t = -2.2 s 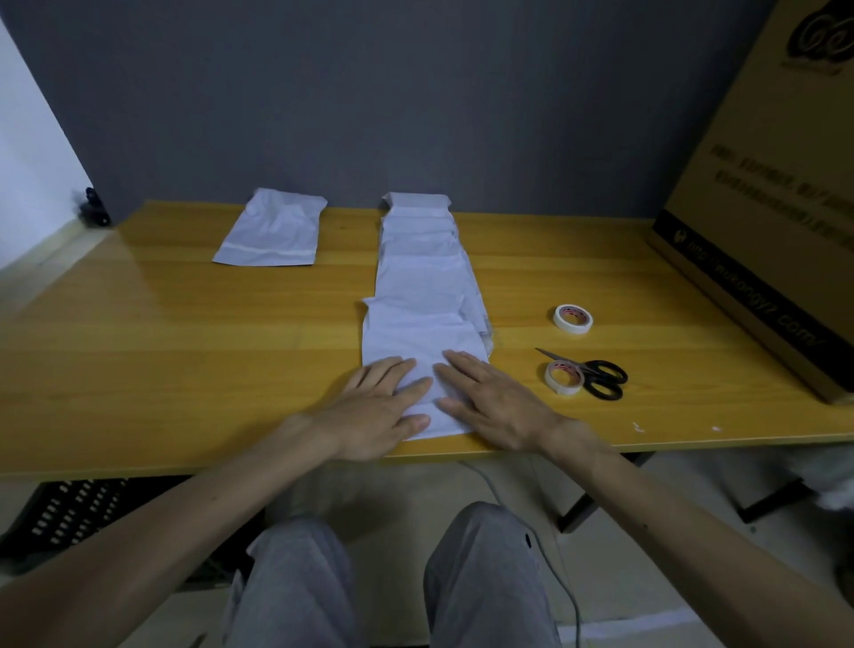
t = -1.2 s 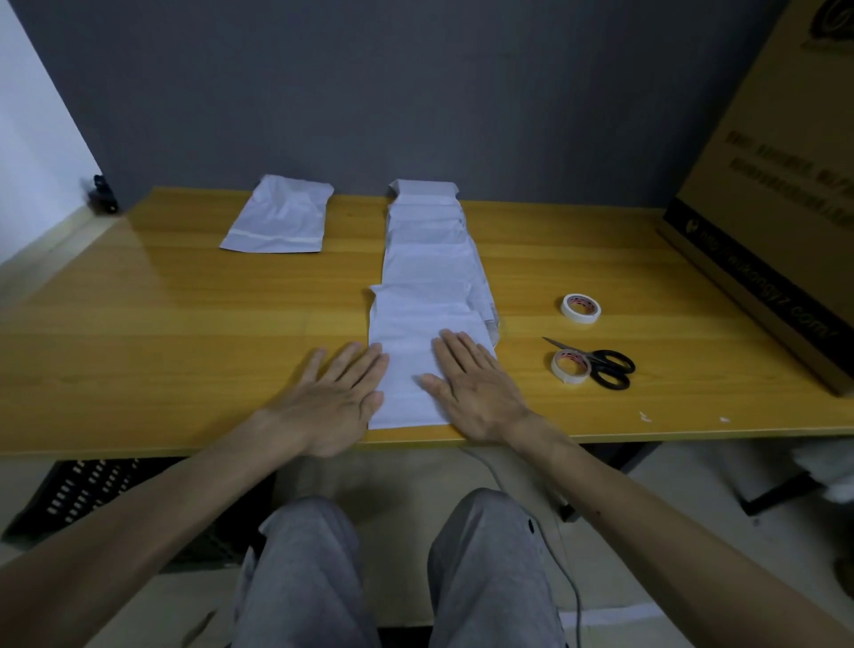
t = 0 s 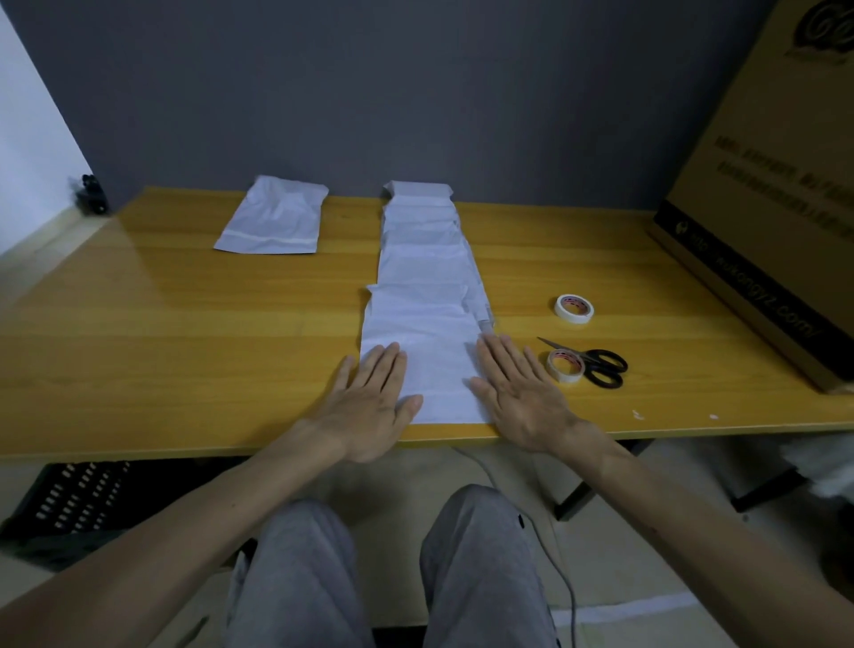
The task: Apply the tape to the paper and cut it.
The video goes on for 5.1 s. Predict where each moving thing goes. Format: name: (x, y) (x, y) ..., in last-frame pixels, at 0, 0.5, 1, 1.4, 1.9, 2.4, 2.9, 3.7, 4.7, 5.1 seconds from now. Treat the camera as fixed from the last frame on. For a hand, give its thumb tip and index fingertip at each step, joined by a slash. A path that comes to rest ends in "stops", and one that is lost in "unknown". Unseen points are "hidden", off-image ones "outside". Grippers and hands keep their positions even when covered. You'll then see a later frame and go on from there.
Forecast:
nearly empty tape roll: (564, 365) (564, 365) (564, 365) (564, 365) (564, 365) (564, 365) (564, 365) (564, 371) (485, 391) (469, 387)
left hand: (417, 394)/(402, 350) (420, 393)/(404, 348) (418, 400)/(409, 337) (409, 407)/(396, 361) (353, 412)/(365, 356) (415, 407)/(413, 361) (414, 409)/(416, 364) (421, 408)/(413, 358) (473, 400)/(470, 375) (452, 391)/(456, 380)
right hand: (481, 377)/(488, 342) (434, 408)/(435, 355) (431, 408)/(434, 358) (433, 411)/(434, 358) (433, 412)/(433, 359) (432, 412)/(434, 359) (485, 407)/(476, 363) (554, 380)/(560, 359) (489, 383)/(478, 373) (481, 392)/(464, 376)

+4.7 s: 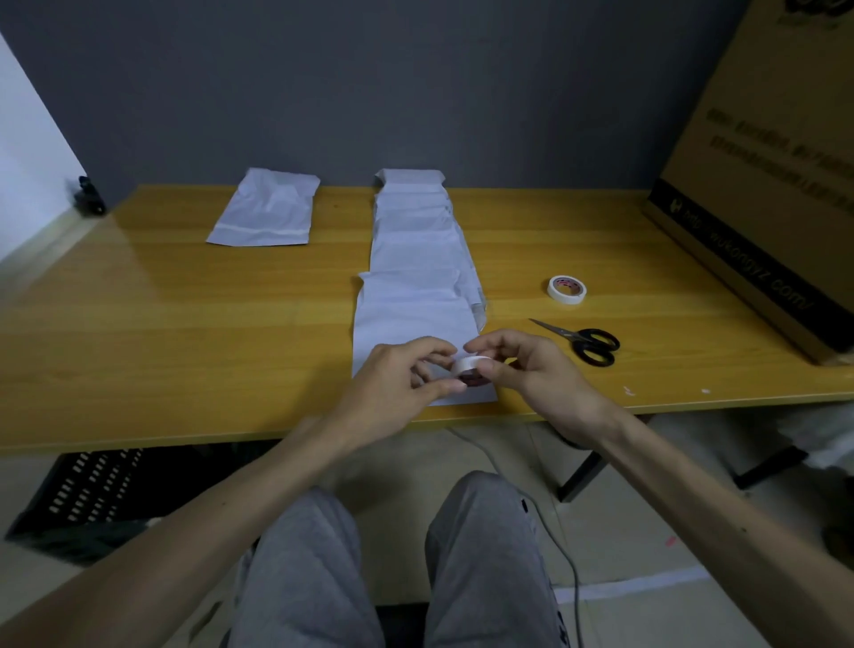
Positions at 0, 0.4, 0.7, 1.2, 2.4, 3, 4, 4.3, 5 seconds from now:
nearly empty tape roll: (472, 370) (455, 366) (450, 370) (447, 369) (449, 380) (443, 374) (438, 366) stops
left hand: (461, 380)/(459, 355) (441, 372)/(444, 361) (438, 373)/(441, 367) (435, 374)/(437, 368) (435, 381)/(434, 378) (433, 383)/(430, 361) (414, 340)/(412, 365) (405, 334)/(398, 359) (415, 336)/(403, 358)
right hand: (478, 363)/(466, 353) (469, 371)/(452, 356) (459, 373)/(448, 364) (457, 373)/(442, 364) (449, 359)/(443, 377) (458, 363)/(447, 366) (439, 358)/(439, 355) (447, 347)/(442, 356) (438, 361)/(424, 358)

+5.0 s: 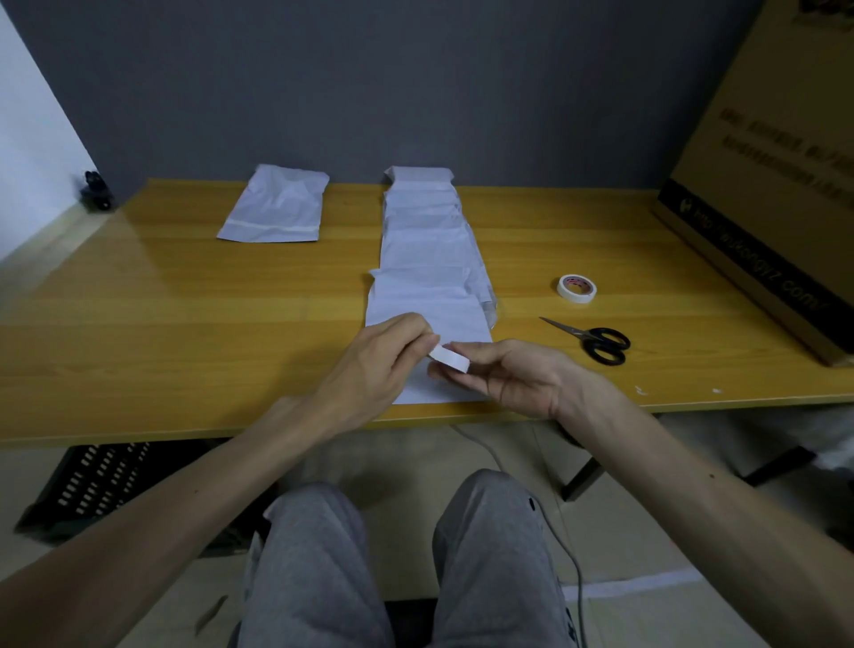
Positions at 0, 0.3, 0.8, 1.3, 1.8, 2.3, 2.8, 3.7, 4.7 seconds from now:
nearly empty tape roll: (451, 359) (451, 355) (463, 354) (446, 332) (439, 333) (427, 335) (397, 352) (392, 363) (382, 364)
left hand: (431, 333)/(419, 355) (422, 336)/(415, 357) (404, 332)/(396, 358) (410, 333)/(419, 369) (411, 352)/(411, 363) (397, 340)/(392, 353) (377, 353)/(360, 373) (369, 364)/(356, 372) (362, 387)/(362, 373)
right hand: (453, 358)/(438, 355) (461, 352)/(451, 343) (470, 348)/(463, 334) (451, 329)/(455, 313) (442, 330)/(449, 312) (429, 331)/(436, 314) (400, 349)/(398, 333) (393, 355)/(388, 345) (385, 357)/(377, 345)

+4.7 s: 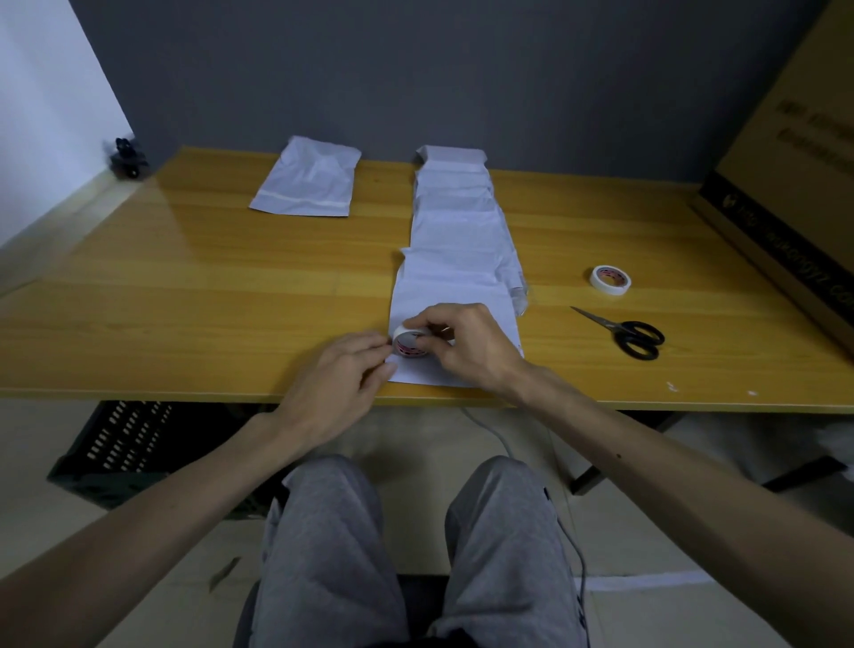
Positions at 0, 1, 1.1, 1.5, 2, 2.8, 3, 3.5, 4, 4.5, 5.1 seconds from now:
nearly empty tape roll: (412, 342) (446, 343) (451, 343) (450, 346) (448, 347) (439, 346) (437, 347) (445, 348) (525, 341) stops
strip of white tape: hidden (413, 350) (415, 350) (416, 353) hidden hidden hidden hidden (469, 339) (466, 336) (462, 325)
left hand: (392, 363)/(391, 350) (398, 368)/(399, 351) (402, 368)/(400, 351) (415, 365)/(400, 359) (407, 372)/(411, 352) (439, 396)/(429, 336) (438, 400)/(427, 338) (439, 405)/(428, 338) (440, 398)/(427, 334) (451, 378)/(430, 333) (456, 358)/(438, 348)
right hand: (416, 335)/(408, 322) (480, 334)/(435, 327) (487, 334)/(439, 329) (463, 329)/(429, 328) (455, 342)/(438, 339) (448, 340)/(440, 331) (442, 341)/(442, 344) (460, 343)/(445, 333) (539, 338)/(511, 336) (542, 328)/(507, 332) (533, 323)/(499, 333)

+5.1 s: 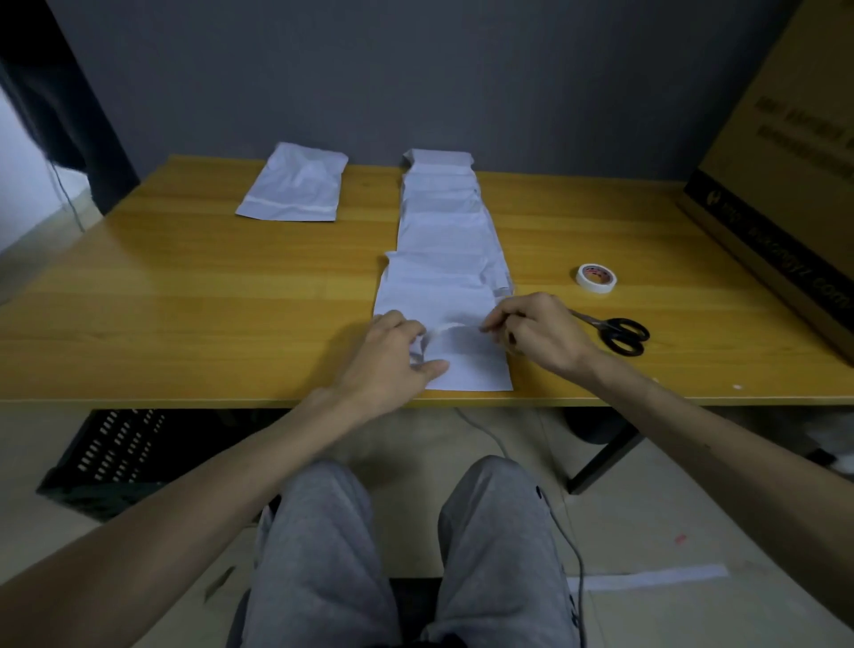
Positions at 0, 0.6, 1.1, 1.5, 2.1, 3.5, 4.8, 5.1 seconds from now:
nearly empty tape roll: (510, 334) (468, 329) (405, 294) (405, 294) (405, 294) (400, 268) (698, 270) (700, 283)
strip of white tape: (447, 326) (418, 350) (415, 339) (395, 332) (348, 322) (335, 286) (686, 276) (685, 286)
left hand: (442, 359)/(423, 349) (419, 328)/(406, 345) (414, 355)/(406, 345) (383, 350)/(376, 329) (341, 332)/(335, 315) (337, 285)/(336, 277) (597, 281)/(601, 275) (595, 286)/(599, 283)
right hand: (517, 322)/(484, 333) (472, 358)/(468, 364) (460, 375)/(444, 366) (459, 372)/(446, 366) (458, 374)/(446, 364) (404, 270)/(409, 273) (689, 271)/(702, 281) (677, 272)/(698, 292)

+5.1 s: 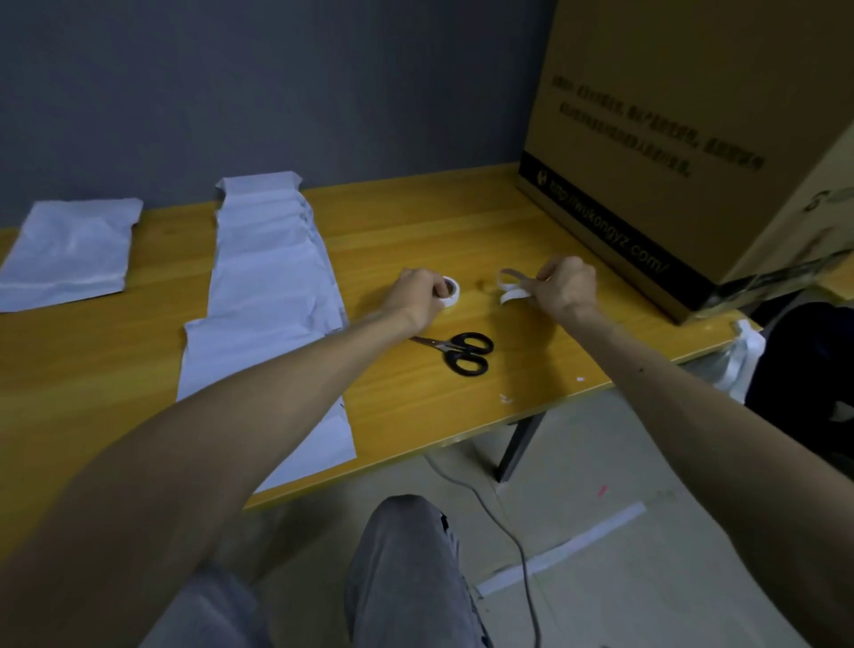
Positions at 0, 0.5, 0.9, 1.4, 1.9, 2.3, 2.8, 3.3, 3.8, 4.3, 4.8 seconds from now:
nearly empty tape roll: (527, 281) (523, 289) (518, 297) (512, 307) stops
full white tape roll: (444, 291) (405, 279) (332, 290) (285, 333) (224, 370) (218, 386) (186, 386) (177, 393) (195, 393) (180, 405) (185, 411)
strip of white tape: (512, 287) (495, 301) (490, 304) (469, 314) stops
left hand: (436, 301)/(441, 296) (391, 286)/(398, 283) (310, 310)/(319, 299) (259, 330)/(271, 340) (201, 351)/(218, 370) (194, 357)/(212, 390) (150, 363)/(179, 390) (144, 380)/(166, 401) (155, 383)/(183, 409) (140, 399)/(171, 422) (152, 404)/(167, 435)
right hand: (506, 273)/(532, 286) (514, 288)/(516, 289) (499, 298)/(504, 295) (299, 315)/(288, 328) (220, 351)/(221, 373) (218, 372)/(212, 381) (201, 384)/(204, 395) (192, 395)/(201, 399) (199, 383)/(190, 383) (186, 403)/(168, 399) (183, 411)/(180, 412)

